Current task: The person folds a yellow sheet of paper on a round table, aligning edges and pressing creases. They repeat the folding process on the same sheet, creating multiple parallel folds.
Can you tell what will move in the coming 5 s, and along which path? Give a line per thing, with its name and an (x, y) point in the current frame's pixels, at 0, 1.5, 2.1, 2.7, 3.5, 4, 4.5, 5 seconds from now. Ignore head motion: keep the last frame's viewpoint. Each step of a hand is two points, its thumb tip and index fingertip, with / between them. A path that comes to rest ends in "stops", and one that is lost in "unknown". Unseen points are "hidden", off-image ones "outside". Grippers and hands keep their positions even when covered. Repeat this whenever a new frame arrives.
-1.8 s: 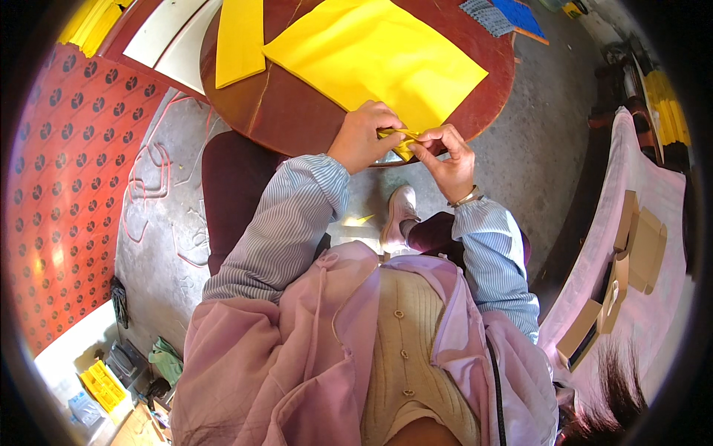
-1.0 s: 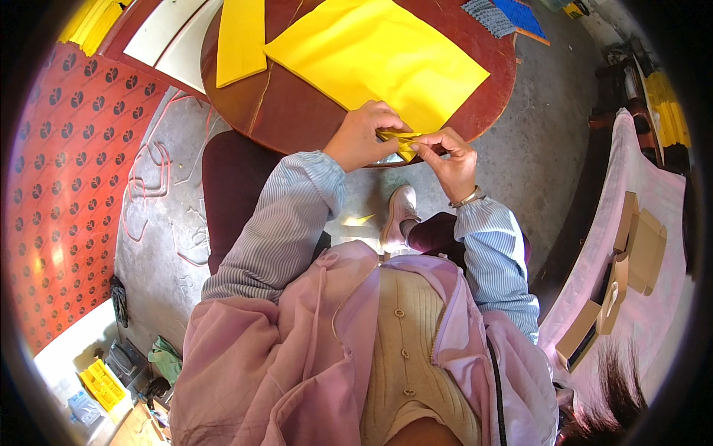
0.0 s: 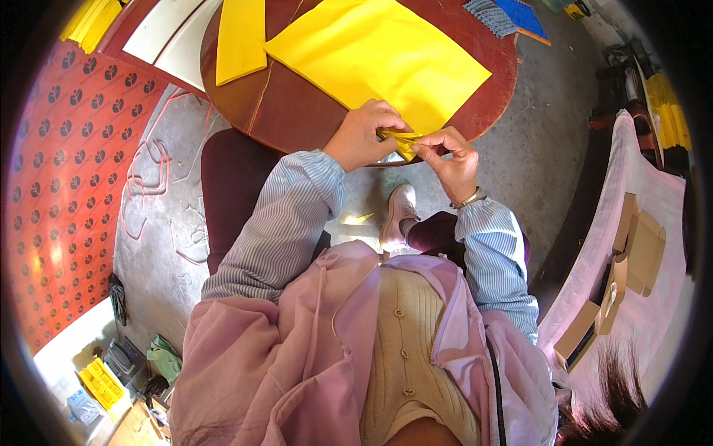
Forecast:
right hand: (416, 148)/(420, 143) (498, 43)/(509, 33) (422, 162)/(420, 148) (417, 151)/(417, 144) (416, 147)/(419, 138) stops

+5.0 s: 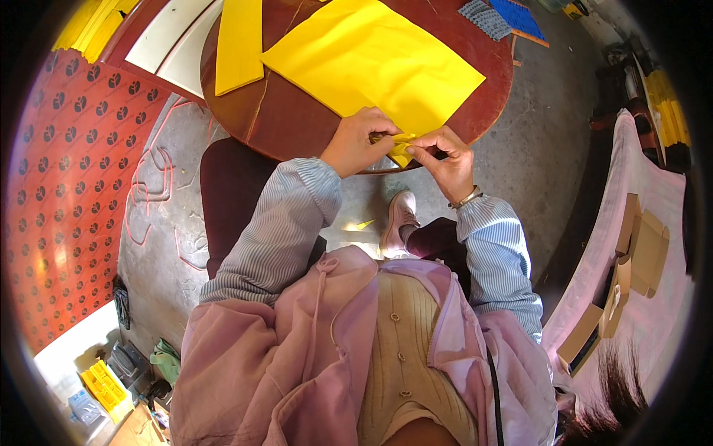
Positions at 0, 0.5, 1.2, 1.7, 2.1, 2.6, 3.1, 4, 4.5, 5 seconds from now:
yellow paper sheet: (374, 67) (374, 67) (374, 68) (374, 68) (375, 68) (374, 67) (374, 68) (374, 69) (375, 67) (388, 75)
stack of yellow paper: (371, 75) (371, 75) (371, 76) (370, 76) (371, 76) (371, 75) (370, 76) (371, 77) (371, 74) (384, 83)
left hand: (389, 140)/(390, 133) (394, 137)/(389, 131) (392, 143)/(390, 132) (395, 137)/(389, 132) (392, 143)/(390, 134) (395, 138)/(389, 131) (391, 141)/(390, 134) (393, 142)/(391, 133) (393, 144)/(391, 134) (431, 159)/(436, 146)
right hand: (411, 149)/(414, 145) (411, 155)/(415, 145) (410, 150)/(415, 145) (413, 152)/(416, 145) (411, 149)/(415, 145) (412, 155)/(413, 145) (410, 151)/(413, 145) (410, 153)/(413, 148) (416, 149)/(420, 133) (447, 157)/(442, 138)

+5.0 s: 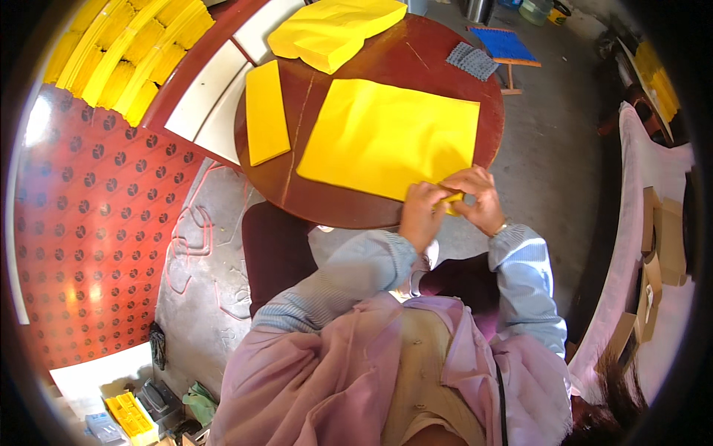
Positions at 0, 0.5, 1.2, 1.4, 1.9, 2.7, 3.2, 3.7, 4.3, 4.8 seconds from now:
stack of yellow paper: (391, 145) (395, 148) (388, 144) (386, 144) (384, 177) stops
left hand: (441, 206)/(444, 194) (379, 177)/(387, 163) (347, 171)/(352, 156) (343, 166)/(349, 152) (322, 125)/(342, 127) (329, 144)/(311, 112) (329, 148)/(313, 108) (346, 147)/(368, 130) (393, 148)/(382, 116) (377, 146)/(360, 114)
right hand: (454, 202)/(447, 186) (463, 208)/(452, 187) (476, 214)/(457, 191) (475, 211)/(458, 188) (484, 179)/(478, 169) (472, 158)/(477, 160) (468, 160)/(474, 161) (463, 153)/(469, 152) (409, 149)/(413, 122) (432, 157)/(444, 134)

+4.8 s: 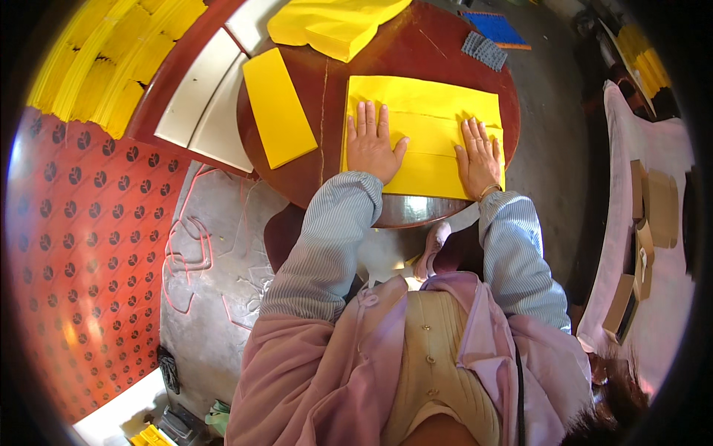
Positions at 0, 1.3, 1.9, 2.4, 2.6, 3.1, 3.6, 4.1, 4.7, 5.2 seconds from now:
yellow paper sheet: (423, 118) (424, 118) (422, 113) (420, 111) (420, 111) (418, 109) (441, 145) (411, 140) (410, 149) (415, 154)
left hand: (403, 139)/(382, 105) (405, 140)/(370, 106) (397, 197)/(391, 126) unknown

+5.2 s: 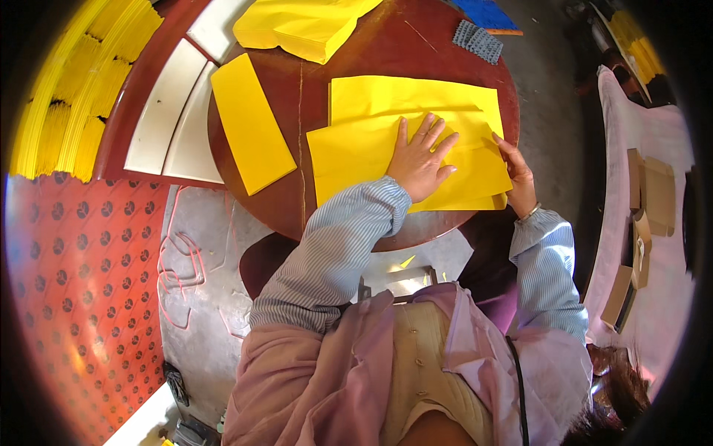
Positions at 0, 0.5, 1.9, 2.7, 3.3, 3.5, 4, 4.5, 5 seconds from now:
yellow paper sheet: (405, 163) (409, 165) (412, 150) (410, 149) (413, 144) (413, 144) (413, 142) (411, 135) (413, 135)
left hand: (450, 168)/(454, 137) (410, 166)/(418, 136) (338, 171)/(305, 143) (337, 167)/(304, 138) (340, 164)/(316, 132) (339, 160)/(316, 129) (335, 155)/(314, 122) (402, 138)/(380, 108) (413, 137)/(386, 103)
right hand: (490, 165)/(492, 138) (487, 171)/(476, 150) (493, 156)/(499, 145) (494, 156)/(505, 141) (494, 154)/(493, 146) (493, 153)/(488, 146) (487, 151)/(483, 141) (484, 147)/(480, 138) (415, 139)/(417, 111)

